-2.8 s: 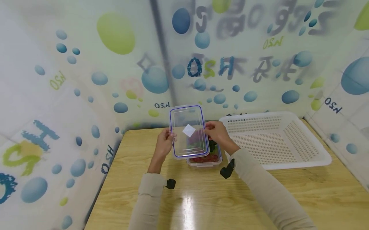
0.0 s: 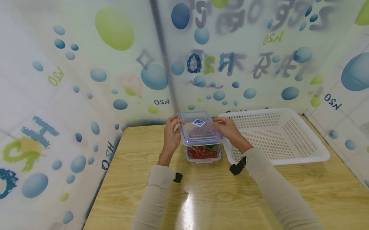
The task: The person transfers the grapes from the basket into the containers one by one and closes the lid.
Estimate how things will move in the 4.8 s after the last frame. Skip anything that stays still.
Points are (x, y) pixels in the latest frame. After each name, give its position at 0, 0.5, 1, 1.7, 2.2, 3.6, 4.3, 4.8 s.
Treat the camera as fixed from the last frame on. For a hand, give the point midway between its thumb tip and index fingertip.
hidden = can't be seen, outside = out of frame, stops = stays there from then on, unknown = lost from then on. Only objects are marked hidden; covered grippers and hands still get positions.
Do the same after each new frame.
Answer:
clear plastic lid with blue rim: (199, 127) (199, 130) (201, 131) (202, 133) (202, 134) (203, 136) stops
left hand: (179, 127) (179, 130) (182, 130) (184, 130) (182, 134) (184, 140) (185, 142) (185, 135)
right hand: (209, 122) (208, 126) (211, 127) (213, 130) (212, 129) stops

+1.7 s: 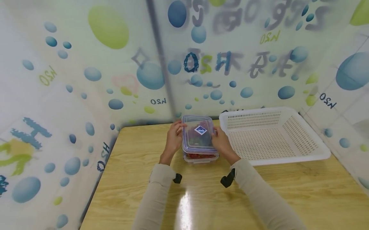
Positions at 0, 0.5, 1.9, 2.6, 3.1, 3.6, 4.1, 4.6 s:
left hand: (181, 130) (180, 134) (182, 140) (182, 142) (182, 135) stops

